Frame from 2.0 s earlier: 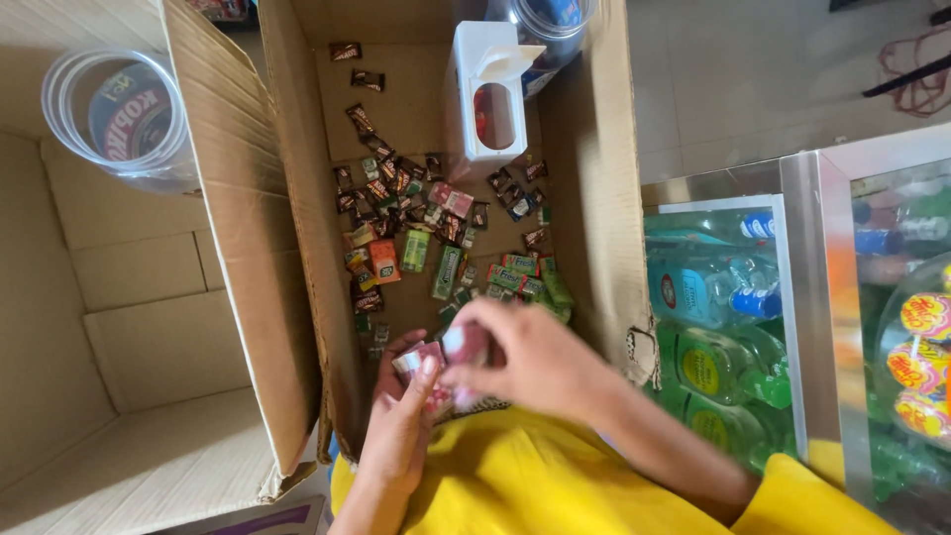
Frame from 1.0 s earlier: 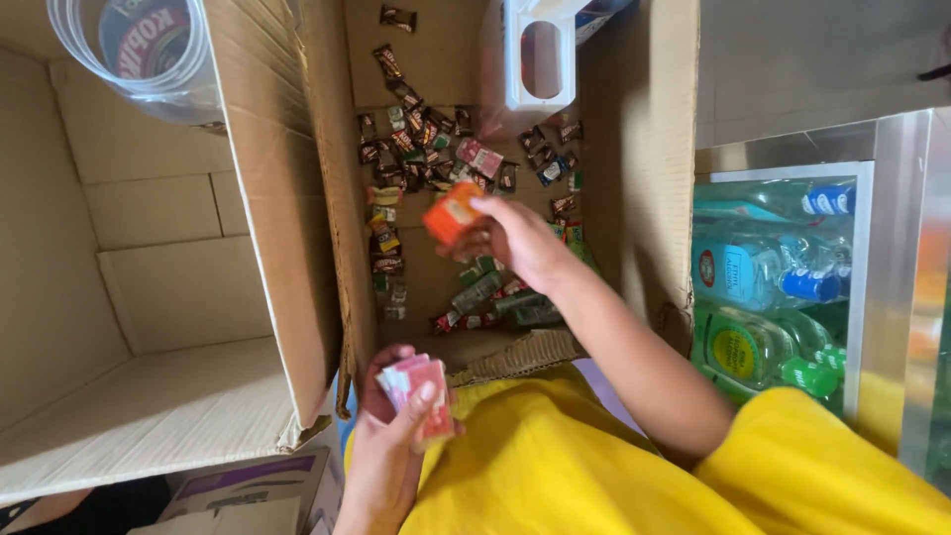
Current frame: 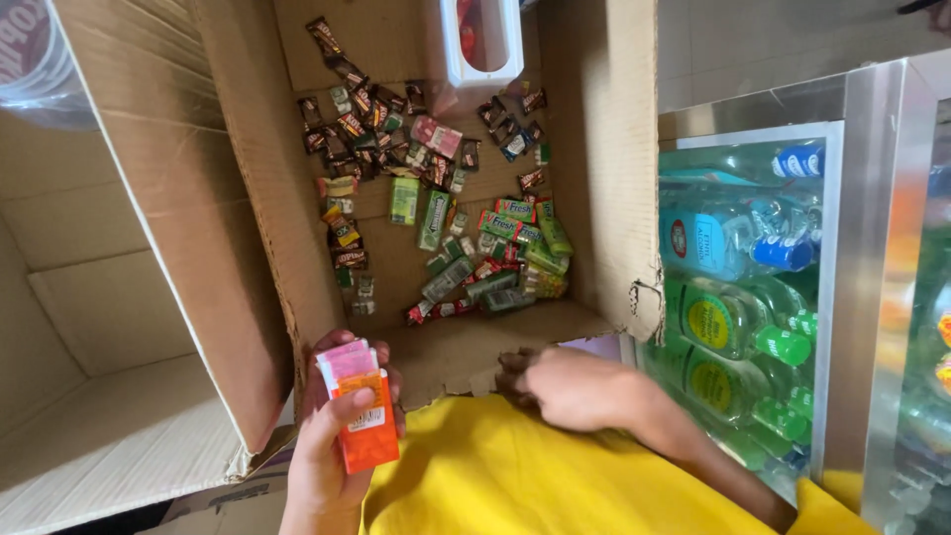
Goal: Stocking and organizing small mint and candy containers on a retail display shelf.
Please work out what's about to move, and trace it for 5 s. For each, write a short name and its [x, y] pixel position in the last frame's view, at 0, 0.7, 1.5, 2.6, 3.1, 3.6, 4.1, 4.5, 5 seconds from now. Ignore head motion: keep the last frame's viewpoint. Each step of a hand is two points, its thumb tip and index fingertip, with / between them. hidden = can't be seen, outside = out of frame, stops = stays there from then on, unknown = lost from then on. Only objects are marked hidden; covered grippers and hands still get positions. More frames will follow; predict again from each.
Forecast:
orange Tic Tac container: [366, 422] [378, 412] [378, 421] [383, 427] [392, 433] [383, 486] outside outside outside
pink Tic Tac container: [352, 366] [364, 358] [369, 371] [374, 368] [383, 374] [381, 417] [331, 453] [456, 533] outside
pink Tic Tac container: [342, 352] [355, 350] [354, 363] [365, 364] [374, 371] [372, 414] [339, 451] outside hidden
yellow Tic Tac container: [544, 260] [544, 260] hidden [594, 224] [577, 285] [588, 308] [603, 336] outside outside
yellow Tic Tac container: [544, 282] [544, 282] hidden [570, 221] hidden hidden hidden outside outside
yellow-orange Tic Tac container: hidden hidden hidden [620, 229] [586, 313] [602, 329] [621, 348] outside outside
green Tic Tac container: hidden hidden hidden [534, 289] [534, 289] [564, 287] [595, 285] outside outside
left hand: [362, 394]/[351, 337] [376, 385]/[359, 337] [380, 396]/[360, 348] [382, 397]/[374, 354] [393, 400]/[386, 356] [389, 450]/[385, 388] [328, 519]/[345, 410] outside/[500, 472] outside
right hand: [531, 404]/[524, 402] [494, 383]/[485, 360] [515, 290]/[513, 269] [636, 241]/[575, 194] [559, 299]/[551, 231] [507, 292]/[524, 274] [621, 274]/[565, 261] outside outside

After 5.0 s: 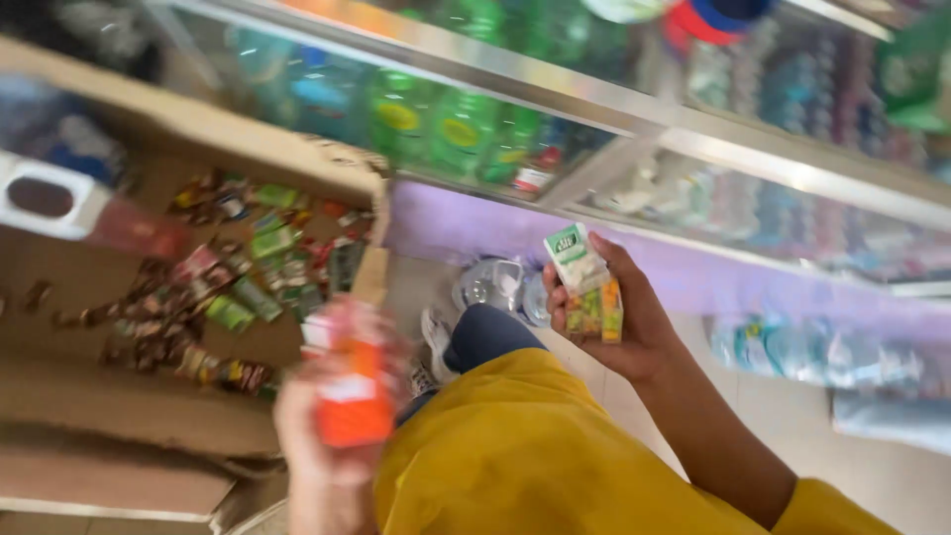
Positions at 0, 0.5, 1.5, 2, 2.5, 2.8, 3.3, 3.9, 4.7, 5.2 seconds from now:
orange Tic Tac container: [352, 394] [517, 309] outside outside outside outside stops
pink Tic Tac container: [334, 330] [532, 257] outside outside outside outside outside stops
yellow Tic Tac container: [591, 309] [796, 519] outside outside outside outside outside outside stops
yellow Tic Tac container: [611, 312] [792, 311] outside outside hidden hidden hidden outside stops
yellow-orange Tic Tac container: [578, 318] [810, 533] hidden hidden hidden hidden hidden outside stops
green Tic Tac container: [575, 257] [837, 460] outside outside outside outside outside outside outside outside
left hand: [333, 368]/[360, 311] [562, 295]/[562, 263] outside outside outside outside outside [942, 209]/outside outside [916, 212]/[939, 173]
right hand: [590, 262]/[550, 279] [869, 446]/[821, 440] outside outside outside outside outside outside outside outside

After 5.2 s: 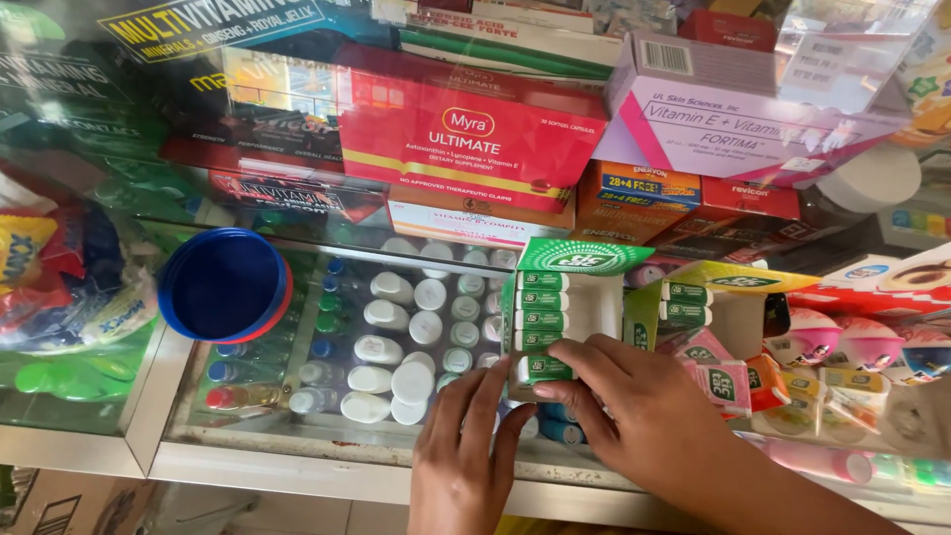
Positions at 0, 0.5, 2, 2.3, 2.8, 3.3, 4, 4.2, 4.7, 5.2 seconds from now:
green Tic Tac container: [544, 369] [552, 373] [546, 388] stops
green Tic Tac container: [541, 320] [541, 320] [541, 320] [542, 324] [541, 323] [553, 324] [537, 341] stops
green Tic Tac container: [542, 300] [542, 300] [542, 300] [542, 300] [542, 300] [542, 300] [542, 300] [530, 308] [549, 307] [536, 322]
green Tic Tac display tray: [568, 324] [571, 325] [569, 328] [572, 334] [573, 336] [572, 340] [565, 345] [562, 345] [567, 337] [569, 339]
left hand: [519, 406]/[503, 358] [520, 400]/[504, 355] [527, 379]/[521, 360] [528, 378]/[531, 358] [531, 391]/[530, 364] [528, 397]/[530, 372] [527, 383]/[524, 372] [528, 377]/[526, 370] [525, 383]/[527, 370] [535, 393]/[533, 372]
right hand: [550, 394]/[556, 355] [559, 400]/[563, 356] [581, 362]/[581, 327] [590, 350]/[563, 312] [560, 345]/[555, 310] [574, 344]/[578, 312] [579, 360]/[555, 330] [573, 344]/[543, 300] [568, 325]/[571, 289] [590, 311]/[565, 268]

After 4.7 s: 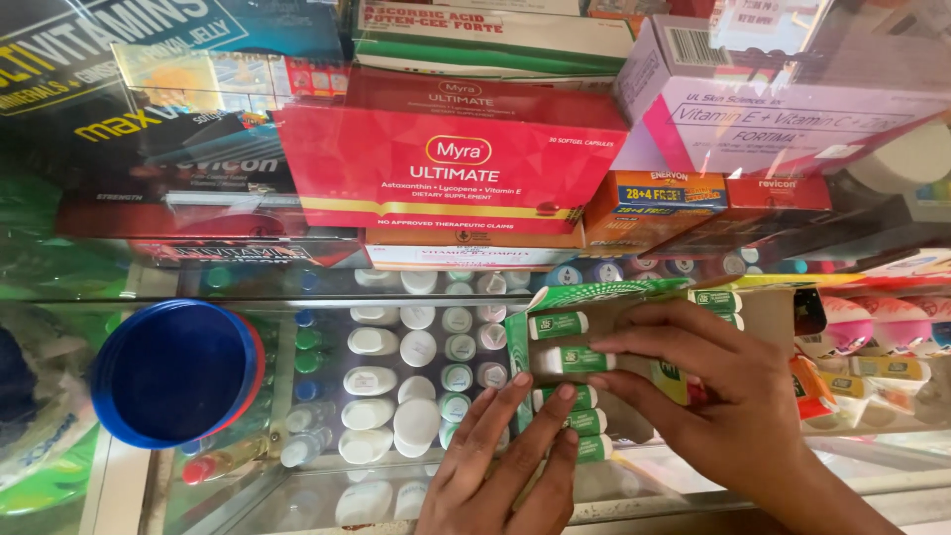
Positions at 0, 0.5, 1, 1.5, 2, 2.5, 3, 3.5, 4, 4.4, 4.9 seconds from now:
orange Tic Tac container: [810, 388] [810, 388] [810, 388] [810, 388] [810, 388] [886, 380] [796, 321] [559, 348] [525, 342] [519, 342] [528, 341]
pink Tic Tac container: [783, 400] [783, 400] [783, 400] [783, 400] [783, 400] [783, 400] [783, 400] [783, 400] [783, 400] [774, 397] [814, 382]
green Tic Tac container: [578, 360] [558, 386] stops
green Tic Tac container: [557, 324] [559, 326] [565, 344] [525, 366] stops
green Tic Tac display tray: [590, 369] [599, 366] [602, 369] [590, 364] [646, 363] [647, 371] [660, 406] [616, 400] [589, 382] [620, 377] [669, 371]
left hand: [562, 454]/[563, 440] [573, 459]/[568, 438] [573, 454]/[570, 439] [584, 455]/[579, 402] [615, 444]/[610, 380] [564, 389]/[587, 329] [563, 398]/[563, 378] [515, 423]/[525, 384] [551, 408]/[533, 373] [566, 417]/[539, 369] [653, 413]/[612, 356]
right hand: [604, 378]/[603, 336] [627, 358]/[594, 314] [600, 367]/[594, 321] [719, 384]/[684, 326] [834, 400]/[832, 339] [924, 409]/[928, 327] [883, 372]/[883, 311] [613, 366]/[607, 319] [569, 379]/[543, 354] [792, 395]/[805, 339] [852, 423]/[859, 353]

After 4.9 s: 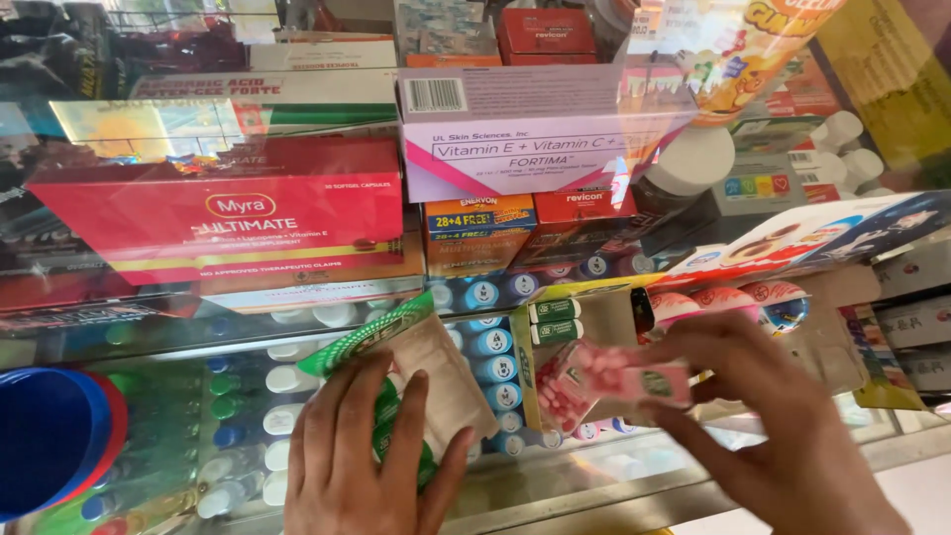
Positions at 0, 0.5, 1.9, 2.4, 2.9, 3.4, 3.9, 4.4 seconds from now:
pink Tic Tac container: [636, 380] [648, 303] [631, 306] [611, 307] [595, 296] stops
pink Tic Tac container: [568, 388] [568, 388] [618, 407] [611, 404] [624, 409] [595, 389] [636, 353] [601, 334]
pink Tic Tac container: hidden [567, 394] hidden hidden [611, 449] [583, 428] [590, 442] [611, 430]
left hand: [465, 427]/[419, 377] [498, 439]/[478, 386] [607, 427]/[608, 369] [605, 426]/[605, 368] [599, 422]/[605, 380] [584, 423]/[587, 364] [614, 436]/[589, 381] [634, 454]/[600, 384]
right hand: [645, 417]/[642, 352] [672, 320]/[684, 271] [653, 314]/[657, 302] [640, 326]/[631, 302] [638, 473]/[613, 364] [619, 423]/[592, 357] [638, 398]/[621, 325] [629, 360]/[602, 325]

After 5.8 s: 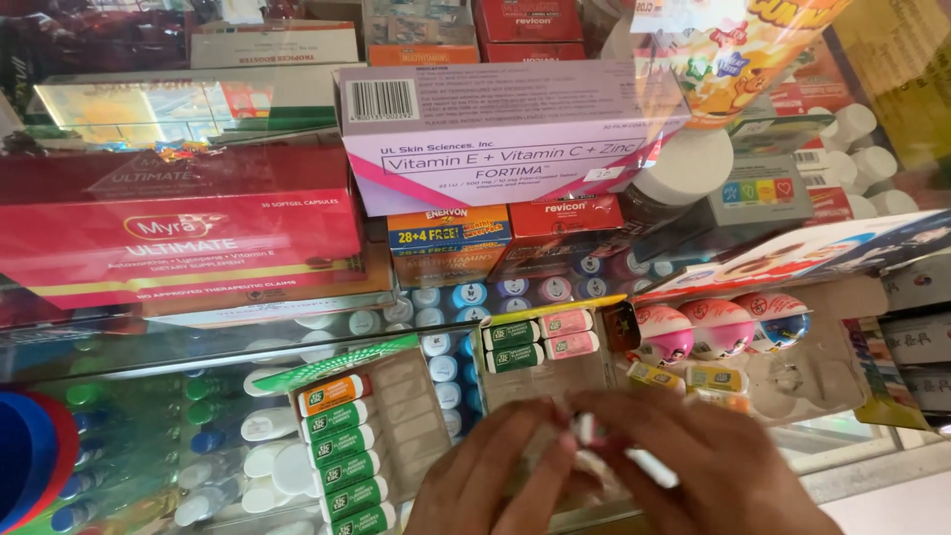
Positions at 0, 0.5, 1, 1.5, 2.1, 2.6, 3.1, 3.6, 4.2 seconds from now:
pink Tic Tac container: [588, 432] [569, 378] [563, 364] stops
yellow Tic Tac container: [716, 379] [716, 379] [716, 379] [774, 384] [556, 401] [567, 387] stops
yellow Tic Tac container: [657, 379] [657, 379] [657, 379] [657, 379] [657, 379] [657, 379] [678, 395] [566, 426] [568, 412]
left hand: [564, 478]/[563, 438] [528, 434]/[528, 410] [536, 427]/[533, 407] [548, 428]/[543, 418] [534, 426]/[519, 397] [534, 422]/[521, 402] [531, 426]/[527, 406] [526, 431]/[527, 395] [541, 430]/[527, 413]
right hand: [597, 467]/[579, 407] [585, 384]/[579, 360] [724, 405]/[747, 339] [762, 416]/[777, 362] [582, 408]/[575, 383] [710, 431]/[718, 364] [682, 427]/[696, 372] [585, 427]/[578, 412] [698, 433]/[698, 362]

